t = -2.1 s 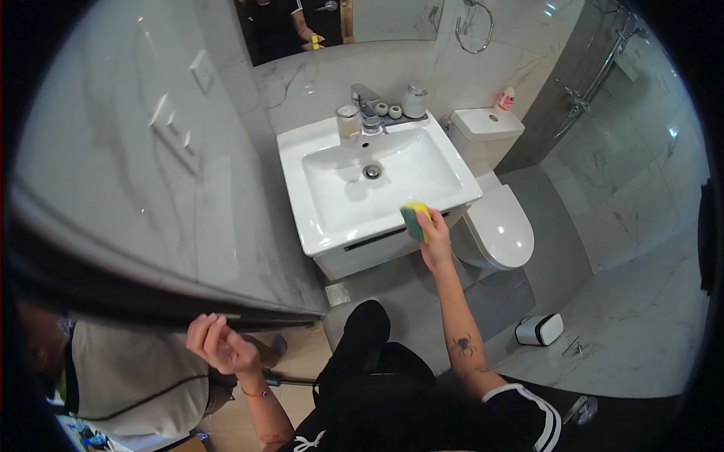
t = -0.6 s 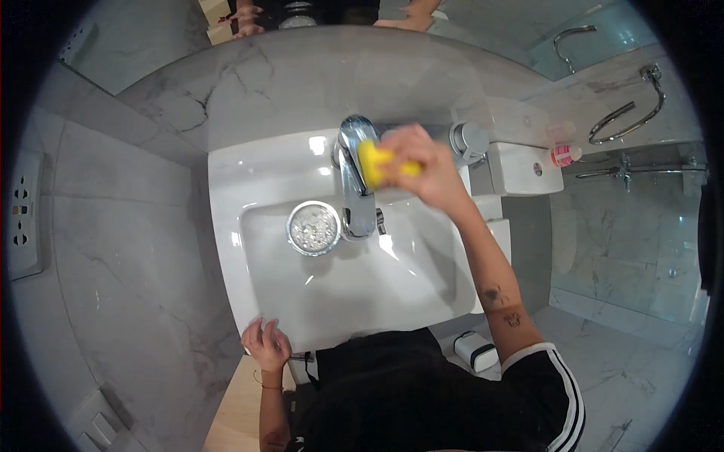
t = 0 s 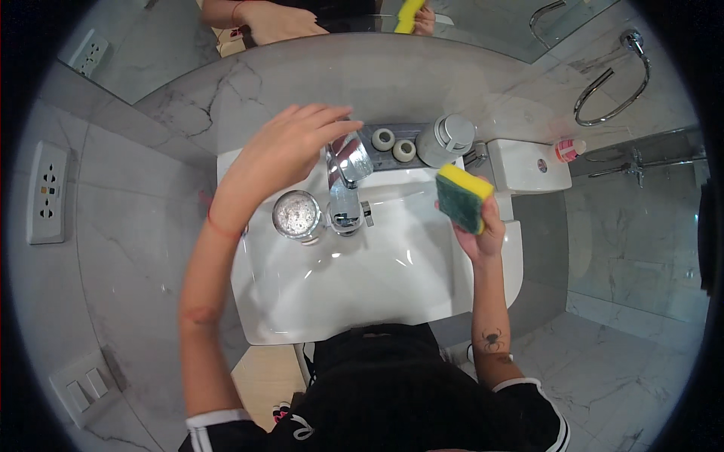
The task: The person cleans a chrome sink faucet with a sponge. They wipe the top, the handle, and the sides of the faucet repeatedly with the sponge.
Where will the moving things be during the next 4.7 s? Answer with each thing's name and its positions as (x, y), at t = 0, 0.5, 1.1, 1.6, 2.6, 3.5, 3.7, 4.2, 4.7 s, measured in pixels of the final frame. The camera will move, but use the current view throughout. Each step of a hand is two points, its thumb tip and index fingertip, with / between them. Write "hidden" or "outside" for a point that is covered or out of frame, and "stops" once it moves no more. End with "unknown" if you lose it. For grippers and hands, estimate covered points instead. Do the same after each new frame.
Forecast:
yellow and green sponge: (463, 198) (434, 206) (350, 116) (376, 140) (341, 164) (354, 179) (353, 185) (349, 165) (358, 197)
chrome faucet lever handle: (351, 154) (356, 156) (366, 148) (347, 134) (358, 135) stops
left hand: (321, 147)/(350, 127) (335, 162)/(363, 133) (283, 131)/(268, 91) (212, 247)/(195, 227) (264, 303)/(254, 291) (259, 306)/(251, 294) stops
right hand: (491, 200)/(469, 178) (452, 201)/(424, 182) (329, 101)/(357, 104) (351, 136)/(389, 142) (348, 201)/(334, 167) (352, 204)/(343, 181) (349, 204)/(341, 177) (353, 196)/(347, 172) (342, 214)/(348, 189)

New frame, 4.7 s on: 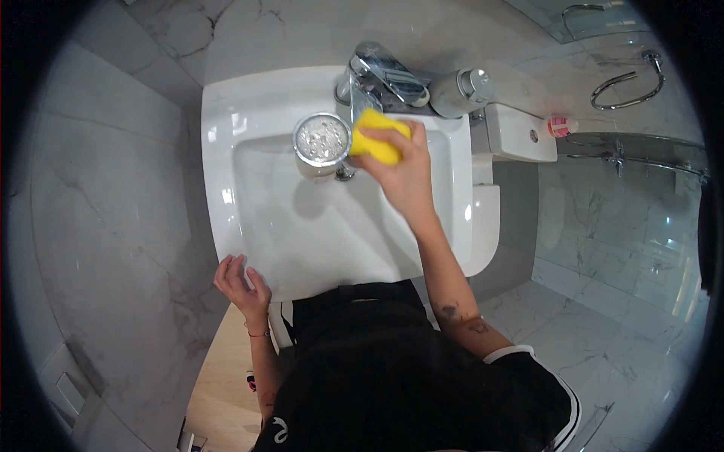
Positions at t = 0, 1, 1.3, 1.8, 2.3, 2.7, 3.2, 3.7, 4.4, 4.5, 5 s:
yellow and green sponge: (378, 137) (372, 104) (372, 100) (383, 113) (385, 122) (389, 172) (353, 220) (323, 91) (326, 101) (318, 74) (330, 95)
left hand: (246, 268)/(238, 255) (247, 270)/(239, 257) (245, 268)/(238, 256) (247, 268)/(241, 255) (239, 266)/(234, 254) (239, 263)/(237, 254) (391, 256)/(311, 168) (339, 95)/(329, 87) (345, 110)/(328, 85) (340, 93)/(320, 71) (349, 112)/(326, 84)
right hand: (358, 154)/(366, 128) (355, 131)/(368, 107) (355, 126)/(367, 106) (369, 128)/(377, 105) (372, 124)/(377, 105) (376, 188)/(378, 159) (362, 284)/(365, 251) (481, 198)/(479, 190) (490, 203)/(486, 200) (490, 202)/(486, 198) (485, 182)/(481, 179)

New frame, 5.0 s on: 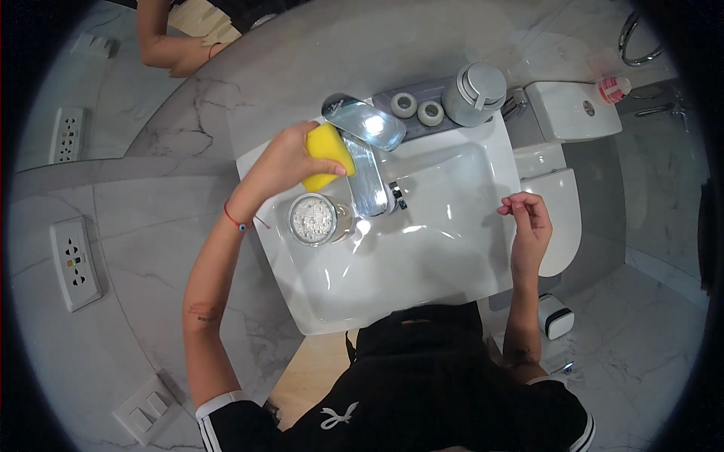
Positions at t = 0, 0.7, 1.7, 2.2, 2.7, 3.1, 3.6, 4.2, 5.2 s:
yellow and green sponge: (328, 156) (447, 138) (423, 173) (302, 149) (323, 152) (315, 151) (326, 153) (318, 143) (310, 131)
left hand: (348, 169)/(325, 144) (437, 154)/(457, 135) (412, 182)/(417, 164) (305, 163)/(303, 134) (342, 152)/(331, 141) (338, 161)/(315, 147) (344, 156)/(320, 139) (341, 135)/(322, 132) (326, 121)/(314, 120)
right hand: (517, 200)/(512, 196) (484, 65)/(494, 56) (522, 66)/(502, 59) (538, 161)/(517, 150) (545, 197)/(531, 188) (544, 197)/(532, 190) (547, 198)/(537, 191) (540, 197)/(530, 192) (549, 209)/(540, 201)

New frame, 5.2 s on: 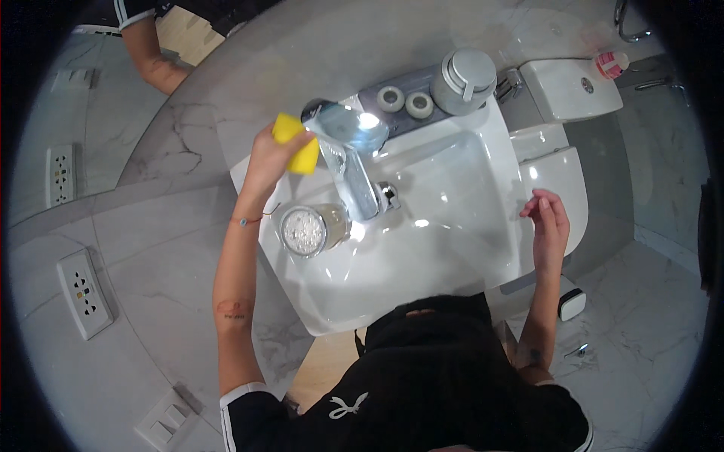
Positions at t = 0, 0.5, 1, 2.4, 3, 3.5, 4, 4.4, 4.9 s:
yellow and green sponge: (296, 144) (290, 145) (306, 172) (309, 155) (306, 151) (308, 149) (316, 153) (310, 187) (381, 204)
left hand: (310, 132)/(300, 131) (312, 137)/(299, 134) (315, 159)/(305, 151) (319, 141)/(316, 140) (317, 138)/(315, 135) (318, 138)/(313, 132) (324, 142)/(323, 135) (330, 222)/(272, 189) (344, 290)/(330, 276)
right hand: (545, 200)/(535, 192) (552, 203)/(543, 196) (556, 208)/(547, 201) (535, 189)/(524, 183) (535, 189)/(524, 183) (516, 183)/(505, 179) (478, 177)/(467, 173) (410, 261)/(440, 186) (370, 234)/(378, 170)

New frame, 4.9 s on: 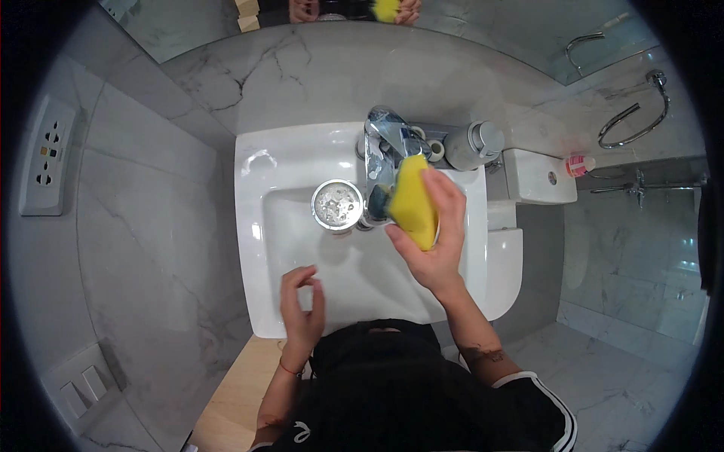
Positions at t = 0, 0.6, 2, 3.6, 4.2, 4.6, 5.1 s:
yellow and green sponge: (413, 202) (395, 117) (366, 161) (393, 203) (384, 189) (386, 214) (394, 241)
left hand: (318, 287)/(311, 269) (299, 304)/(287, 294) (289, 303)/(279, 293) (286, 300)/(276, 292) stops
right hand: (388, 228)/(427, 174) (373, 132)/(409, 97) (362, 190)/(365, 149) (386, 218)/(384, 199) (382, 212)/(375, 194) (389, 228)/(378, 219) (399, 256)/(386, 244)

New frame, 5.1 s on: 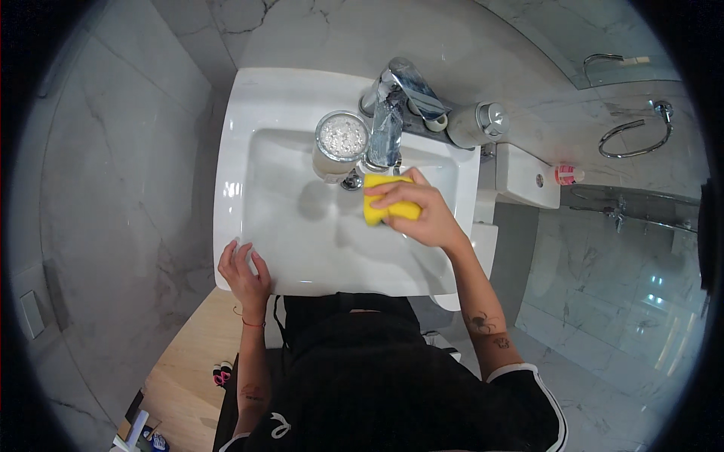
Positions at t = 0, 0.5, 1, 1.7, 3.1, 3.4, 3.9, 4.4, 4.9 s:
yellow and green sponge: (390, 199) (373, 74) (386, 128) (389, 147) (399, 134) (405, 106) (404, 111) (413, 118) (414, 120)
left hand: (253, 256)/(246, 245) (254, 257)/(249, 247) (254, 258)/(251, 249) (255, 257)/(253, 249) (251, 256)/(250, 247) (254, 254)/(253, 246) (253, 254)/(251, 246) (256, 263)/(254, 254) (259, 264)/(258, 254)
right hand: (392, 216)/(381, 200) (372, 83)/(386, 73) (387, 145)/(393, 117) (391, 175)/(378, 140) (386, 148)/(395, 126) (394, 117)/(399, 100) (403, 111)/(404, 102) (420, 115)/(421, 104) (413, 119)/(419, 104)

